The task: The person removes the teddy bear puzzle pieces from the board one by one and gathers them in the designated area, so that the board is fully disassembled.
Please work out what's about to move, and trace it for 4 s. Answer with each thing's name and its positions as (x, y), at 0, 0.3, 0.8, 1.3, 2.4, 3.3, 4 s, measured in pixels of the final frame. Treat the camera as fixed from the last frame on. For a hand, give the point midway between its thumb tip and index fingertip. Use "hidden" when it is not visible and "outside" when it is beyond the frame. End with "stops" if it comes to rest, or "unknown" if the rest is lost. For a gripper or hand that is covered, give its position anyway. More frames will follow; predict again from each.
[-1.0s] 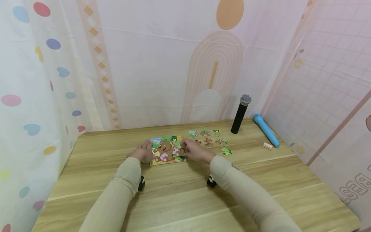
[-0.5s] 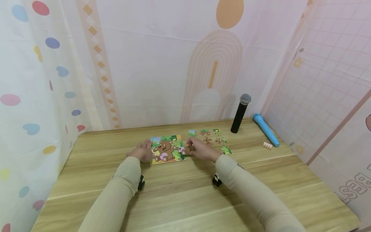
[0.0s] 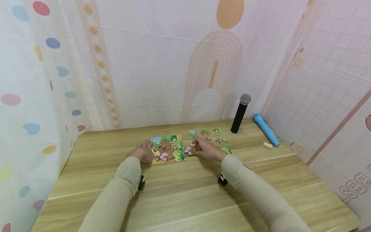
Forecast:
brown and pink puzzle piece: (191, 151) (195, 151) (202, 150) (208, 150) (211, 151) stops
right hand: (186, 148) (190, 148) (198, 148) (203, 148) (206, 149) (187, 140) (154, 154)

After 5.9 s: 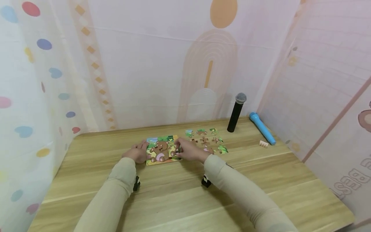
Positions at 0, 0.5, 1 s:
yellow and brown puzzle piece: (173, 152) (185, 150) (193, 153)
right hand: (167, 149) (179, 148) (187, 151)

